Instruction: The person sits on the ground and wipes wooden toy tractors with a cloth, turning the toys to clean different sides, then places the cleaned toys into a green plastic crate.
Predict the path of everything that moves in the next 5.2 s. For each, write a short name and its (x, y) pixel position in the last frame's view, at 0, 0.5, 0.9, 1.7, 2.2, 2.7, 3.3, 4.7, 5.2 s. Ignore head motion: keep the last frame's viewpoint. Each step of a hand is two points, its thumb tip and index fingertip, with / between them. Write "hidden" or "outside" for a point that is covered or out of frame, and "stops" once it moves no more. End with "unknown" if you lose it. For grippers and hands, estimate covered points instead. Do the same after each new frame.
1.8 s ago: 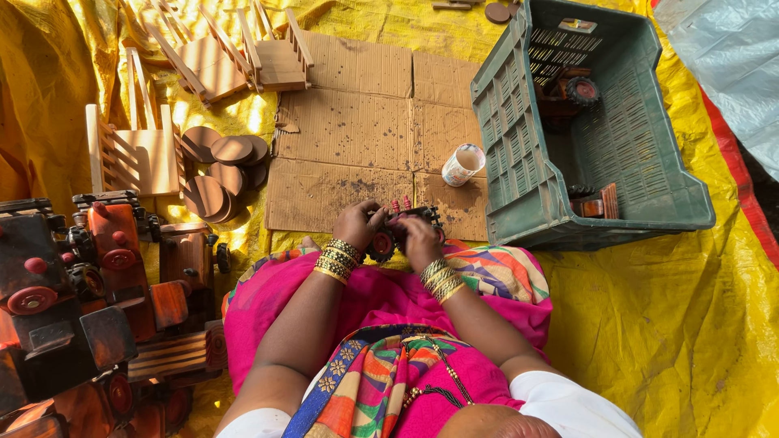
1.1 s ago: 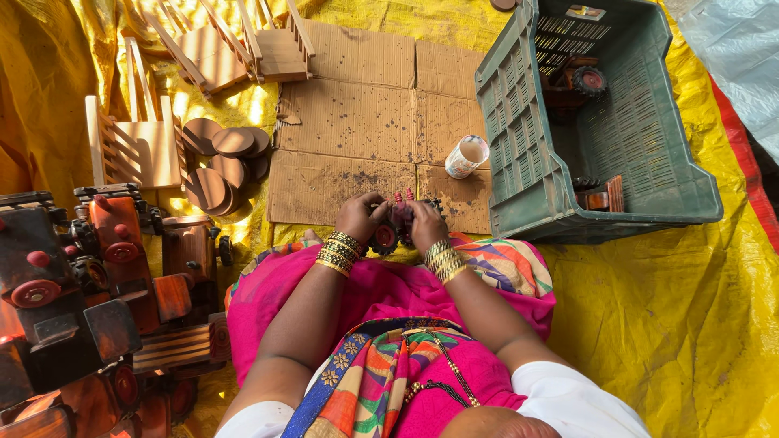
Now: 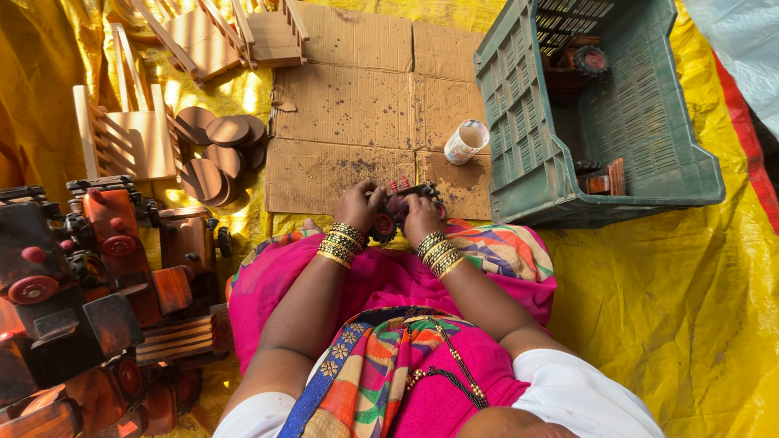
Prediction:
dark wooden toy tractor: (394, 211) (390, 215) (399, 208) (404, 206) (402, 205) (403, 206) (402, 211) (405, 191) (401, 192)
maroon wiping cloth: (398, 207) (397, 192) (398, 210) (417, 236) (449, 194) (438, 202) (433, 200) (437, 186) (435, 202)
left hand: (382, 188)/(374, 191) (385, 192)/(378, 191) (385, 190)/(376, 192) (377, 184)/(372, 191) (373, 183)/(368, 191) (380, 187)/(373, 190) (386, 192)/(376, 194) (402, 206)/(389, 198) (397, 207)/(385, 200)
right hand: (412, 211)/(407, 201) (409, 197)/(406, 181) (410, 219)/(397, 206) (426, 236)/(414, 231) (456, 191)/(454, 177) (431, 170)/(439, 187) (427, 196)/(437, 197) (433, 181)/(440, 175) (457, 171)/(454, 171)

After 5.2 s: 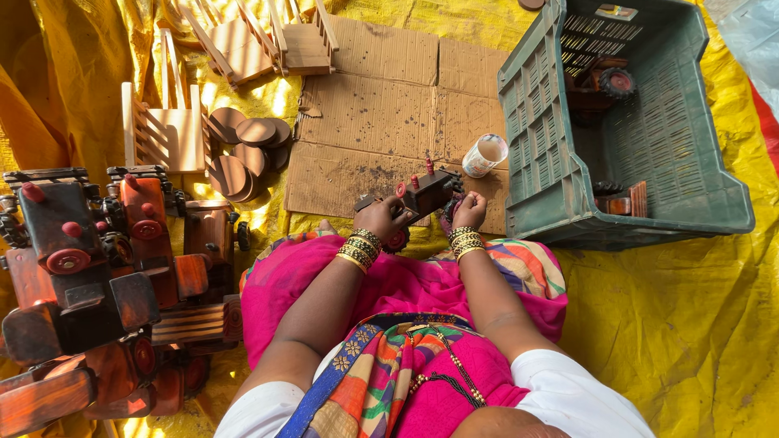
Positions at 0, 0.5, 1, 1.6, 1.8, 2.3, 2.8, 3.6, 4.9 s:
maroon wiping cloth: (450, 213) (461, 211) (456, 195) (459, 212) (455, 202) (455, 208) (458, 202) (457, 211) (459, 193)
right hand: (474, 184)/(471, 184) (484, 187)/(483, 186) (456, 182)/(463, 188) (483, 185)/(462, 206) (463, 182)/(467, 183) (467, 178)/(463, 190) (472, 180)/(469, 183) (479, 177)/(468, 195) (473, 178)/(471, 183)

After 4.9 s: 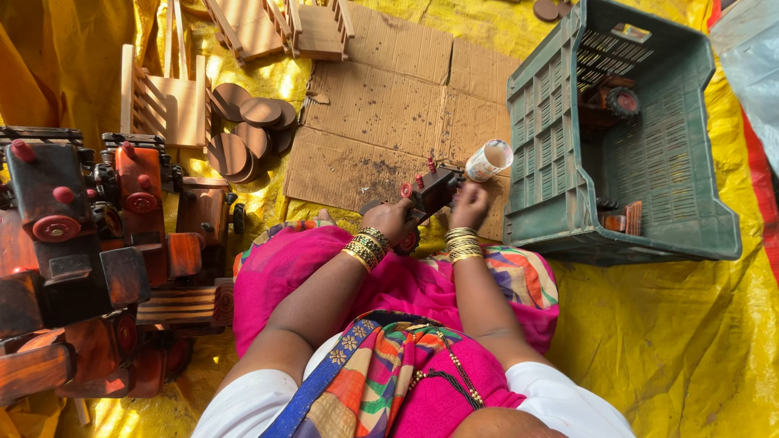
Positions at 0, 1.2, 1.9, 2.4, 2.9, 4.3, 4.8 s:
maroon wiping cloth: (458, 195) (469, 198) (475, 207) (453, 203) (462, 198) (461, 193) (455, 211)
right hand: (473, 181)/(471, 185) (468, 190)/(477, 187) (500, 190)/(488, 188) (475, 176)/(468, 185) (475, 189)/(482, 184) (457, 183)/(480, 174) (485, 175)/(473, 187)

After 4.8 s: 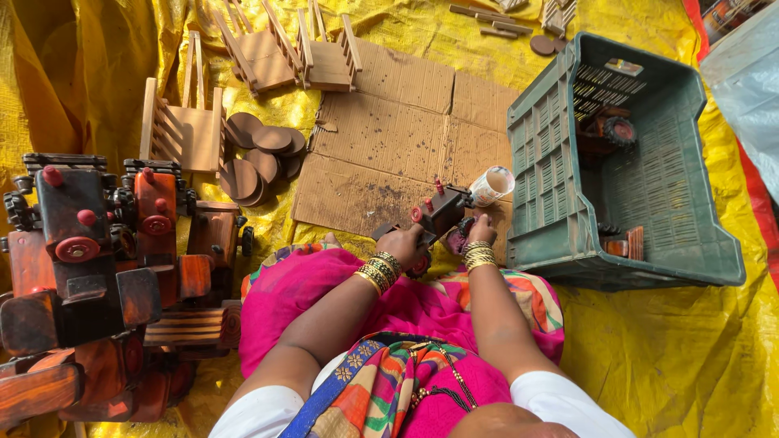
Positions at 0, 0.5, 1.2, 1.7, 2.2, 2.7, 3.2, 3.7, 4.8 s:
dark wooden toy tractor: (433, 218) (432, 217) (428, 217) (424, 221) (427, 221) (420, 233) (411, 234) (407, 230) (418, 247)
maroon wiping cloth: (459, 235) (471, 213) (477, 238) (455, 190) (471, 211) (491, 239) (432, 206) (414, 225) (434, 246)
left hand: (427, 245)/(419, 234) (427, 245)/(419, 234) (418, 245)/(412, 230) (420, 254)/(416, 231) (420, 242)/(408, 217) (396, 246)/(397, 203) (404, 211)/(378, 183) (400, 200)/(367, 192) (425, 230)/(396, 207)
right hand: (488, 200)/(476, 212) (469, 202)/(486, 197) (517, 214)/(500, 226) (459, 167)/(466, 173) (486, 182)/(484, 191) (500, 208)/(499, 225) (430, 201)/(434, 202) (409, 230)/(415, 216) (431, 240)/(437, 234)

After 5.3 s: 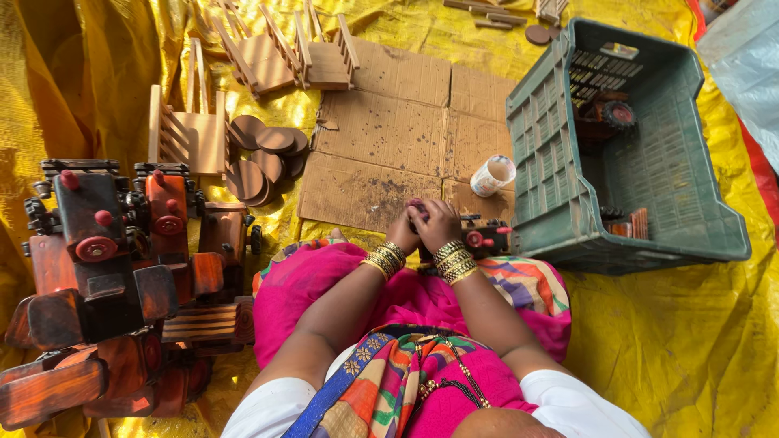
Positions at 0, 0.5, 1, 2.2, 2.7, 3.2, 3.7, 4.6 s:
dark wooden toy tractor: (463, 238) (450, 243) (436, 240) (433, 221) (436, 228) (434, 220) (429, 227) (436, 227)
maroon wiping cloth: (417, 208) (459, 203) (431, 204) (466, 213) (429, 187) (449, 188) (443, 192) (451, 184)
left hand: (434, 228)/(418, 207) (433, 235)/(428, 210) (422, 221)/(419, 201) (436, 227)/(413, 182) (441, 240)/(414, 175) (446, 239)/(423, 202) (443, 253)/(427, 204) (445, 252)/(432, 207)
right hand: (410, 207)/(422, 199) (454, 186)/(463, 194) (428, 194)/(438, 187) (472, 195)/(466, 197) (422, 184)/(425, 184) (447, 170)/(445, 180) (437, 174)/(432, 182) (449, 159)/(446, 175)

